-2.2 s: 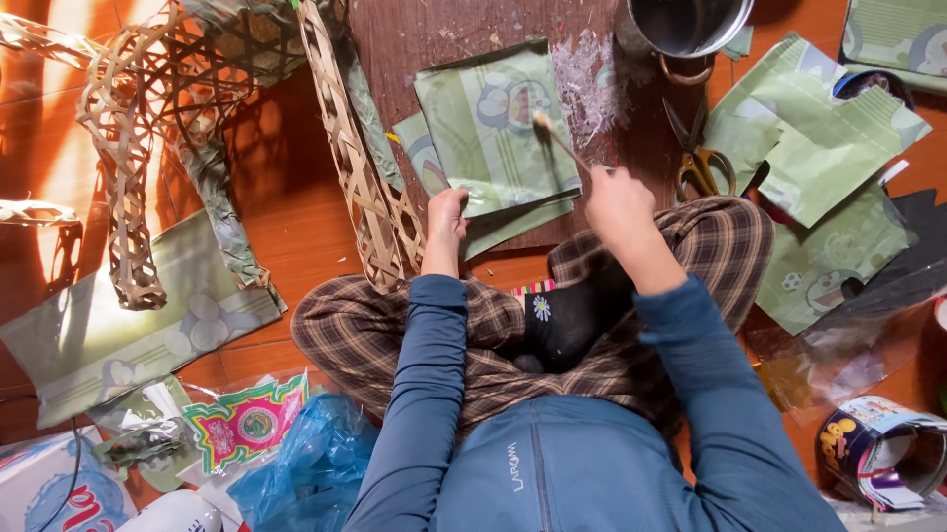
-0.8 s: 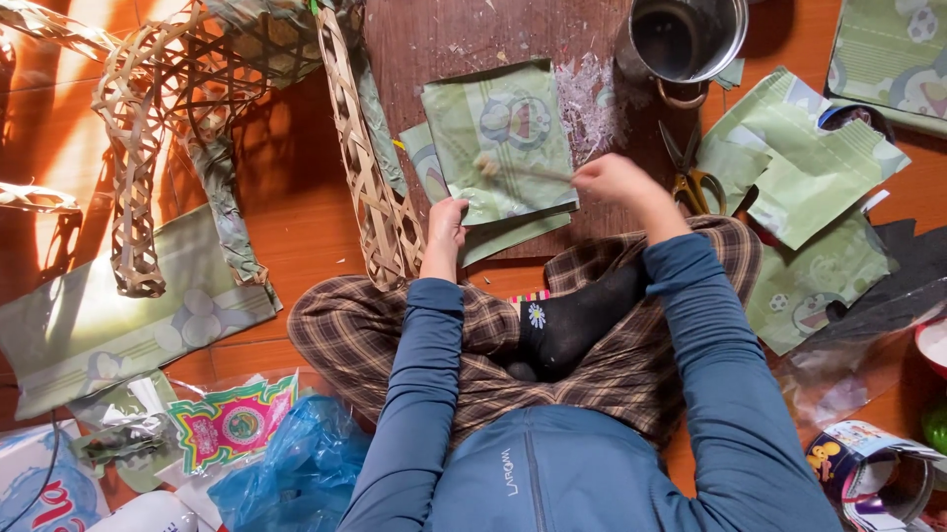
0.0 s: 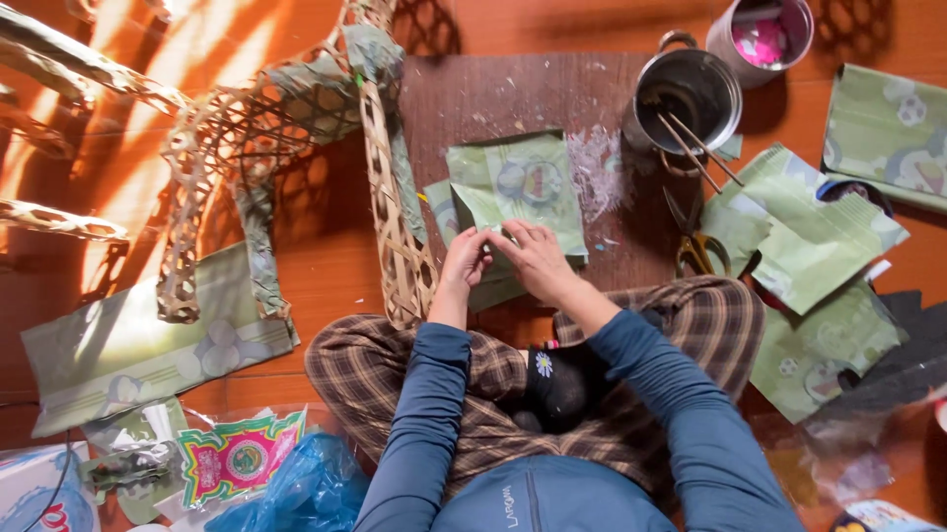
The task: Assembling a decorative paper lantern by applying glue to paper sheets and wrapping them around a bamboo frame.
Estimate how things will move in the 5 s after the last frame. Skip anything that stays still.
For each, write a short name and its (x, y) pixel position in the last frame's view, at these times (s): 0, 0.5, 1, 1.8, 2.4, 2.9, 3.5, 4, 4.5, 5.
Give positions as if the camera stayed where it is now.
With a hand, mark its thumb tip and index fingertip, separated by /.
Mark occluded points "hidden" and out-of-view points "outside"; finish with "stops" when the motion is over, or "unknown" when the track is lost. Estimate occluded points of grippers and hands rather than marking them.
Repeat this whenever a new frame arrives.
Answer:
woven bamboo horse frame: (284, 126) (289, 134) (361, 143) (387, 159) (387, 159) (379, 159) (384, 152) (383, 142) stops
green cartoon paper sheet: (518, 192) (548, 210) (505, 262) (460, 181) (456, 178) (450, 179) (473, 197) (480, 173) (479, 175) (474, 161)
left hand: (496, 229)/(485, 228) (379, 183)/(399, 184) (400, 187)/(419, 165) (401, 185)/(406, 189) (398, 193)/(405, 199) (406, 198)/(412, 205) (484, 117)/(463, 91) (473, 116)/(451, 73) (465, 117)/(444, 77) (476, 169)/(465, 172)
right hand: (514, 261)/(494, 231) (571, 219)/(541, 223) (436, 133)/(457, 139) (446, 71)/(466, 84) (469, 75)/(471, 74) (446, 135)/(457, 81) (456, 158)/(486, 96) (498, 216)/(475, 237) (503, 168)/(473, 150) (504, 166)/(490, 171)

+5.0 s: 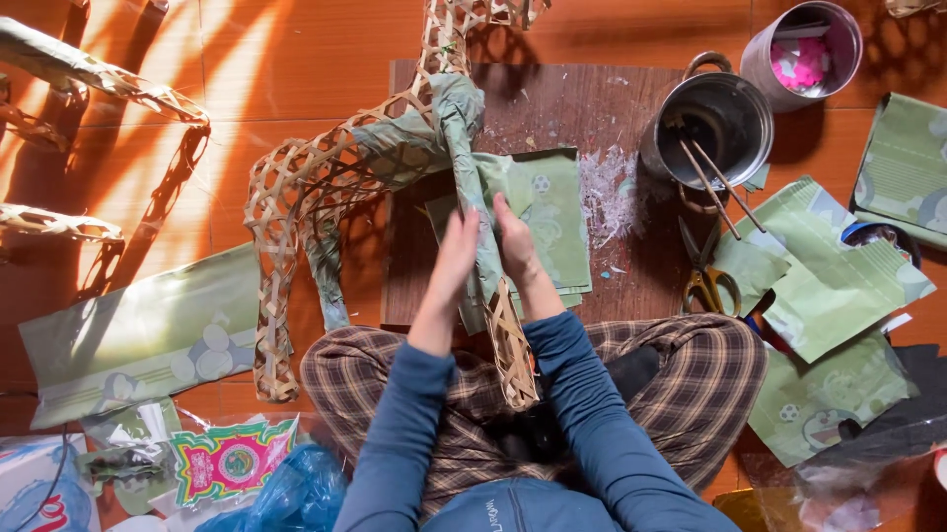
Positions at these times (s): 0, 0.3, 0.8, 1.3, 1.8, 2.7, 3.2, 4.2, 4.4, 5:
wooden glue brush sticks: (716, 183) (716, 183) (716, 183) (716, 183) (716, 183) (701, 152) (665, 195) (573, 225) (512, 193) (536, 313)
woven bamboo horse frame: (370, 157) (361, 157) (355, 151) (353, 160) (346, 177) (409, 115) stops
green cartoon paper sheet: (471, 192) (437, 177) (407, 160) (425, 206) (455, 99) stops
green cartoon paper sheet: (539, 219) (539, 219) (539, 219) (539, 219) (539, 219) (513, 202) stops
left hand: (473, 203)/(460, 197) (462, 211)/(497, 234) (483, 182)/(443, 159) (425, 126)/(465, 155) (238, 361)/(247, 352) (469, 259)/(458, 257) (461, 269)/(450, 265) (467, 270)/(465, 265) (469, 267)/(465, 257) (472, 266)/(471, 258)
right hand: (502, 194)/(487, 195) (444, 201)/(469, 172) (473, 266)/(478, 246) (481, 269)/(478, 252) (489, 388)/(497, 329) (713, 188)/(733, 176) (665, 245)/(667, 218) (595, 278)/(584, 244) (544, 249)/(529, 214) (568, 356)/(562, 342)

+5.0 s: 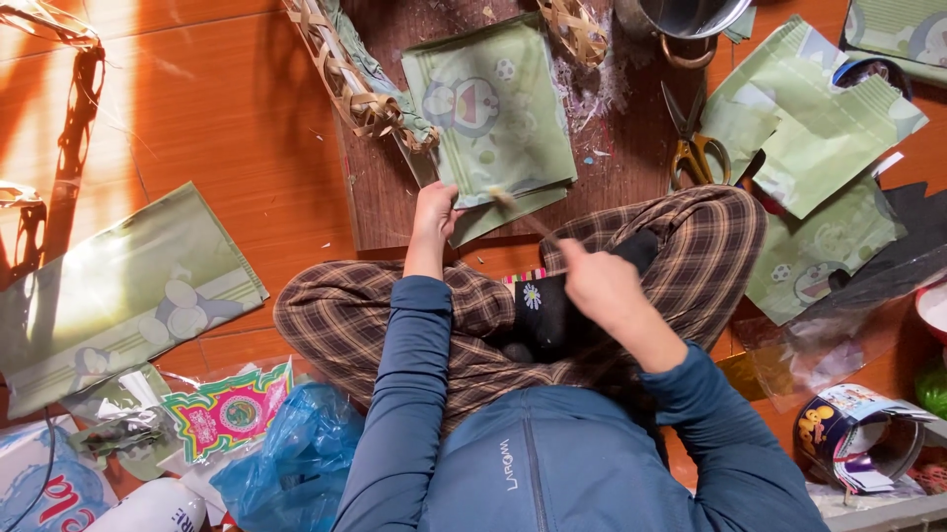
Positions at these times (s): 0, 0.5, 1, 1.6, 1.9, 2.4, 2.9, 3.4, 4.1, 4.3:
wooden glue brush sticks: (533, 223) (560, 146) (556, 71) (700, 15) stops
woven bamboo horse frame: (340, 37) (340, 37) (340, 37) (340, 37) (340, 37) outside outside outside outside outside
green cartoon paper sheet: (488, 112) (491, 112) (485, 114) (495, 109) (492, 120) (537, 181) (466, 284) (423, 186) (430, 195) (418, 189)
left hand: (456, 186)/(453, 178) (453, 190)/(452, 181) (449, 186)/(448, 179) (460, 171)/(458, 182) (453, 158)/(471, 176) (328, 112)/(363, 108) (405, 173)/(403, 155) (353, 105)/(337, 74) (334, 118)/(305, 99) (348, 142)/(356, 142)
right hand: (572, 261)/(564, 249) (590, 201)/(587, 197) (588, 123)/(575, 120) (622, 99)/(624, 56) (494, 156)/(478, 152) (581, 216)/(543, 227) (413, 155)/(409, 152) (333, 57)/(352, 62) (361, 133)/(365, 80) (358, 125)/(366, 70)

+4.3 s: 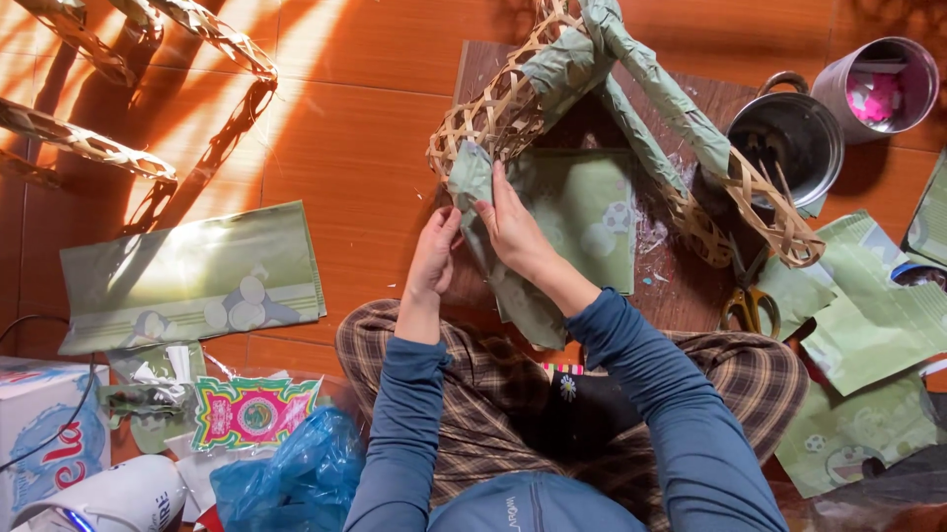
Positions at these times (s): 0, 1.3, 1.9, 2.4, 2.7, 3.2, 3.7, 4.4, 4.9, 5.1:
woven bamboo horse frame: (533, 96) (509, 111) (517, 104) (519, 113) (519, 118) (537, 117) (548, 94) (548, 104) (545, 106) (551, 95)
green cartoon paper sheet: (511, 266) (504, 250) (497, 246) (473, 246) (495, 218) (501, 210) (496, 215) (501, 233) (506, 230) (509, 222)
left hand: (459, 208)/(463, 209) (447, 194)/(486, 205) (444, 209)/(444, 214) (492, 218)/(455, 203) (507, 202)/(462, 194) (528, 222)/(460, 184) (530, 215)/(488, 180) (516, 220)/(499, 204) (481, 226)/(524, 229) (504, 251)/(531, 251)
right hand: (478, 200)/(497, 159) (473, 198)/(508, 154) (473, 196)/(511, 153) (468, 194)/(502, 172) (491, 229)/(487, 207) (506, 299)/(523, 258) (523, 236)/(525, 225) (523, 227)/(530, 219) (551, 202)/(542, 191) (489, 186)/(524, 161)

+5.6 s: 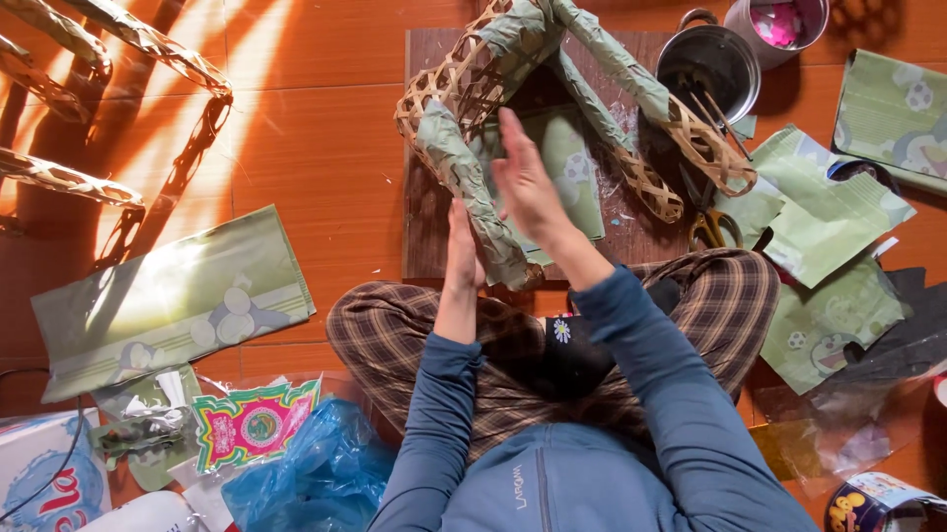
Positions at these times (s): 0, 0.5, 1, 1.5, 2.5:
woven bamboo horse frame: (485, 71) (491, 73) (410, 49) outside outside
green cartoon paper sheet: (472, 195) (471, 209) (407, 182) outside hidden
left hand: (456, 201)/(468, 195) (455, 188)/(471, 196) (454, 239)/(444, 214) (355, 192)/(348, 185) (276, 292)/(273, 298)
right hand: (489, 157)/(499, 109) (698, 194)/(722, 196) (668, 121)/(711, 91) (550, 228)/(556, 210) (557, 218)/(568, 200)

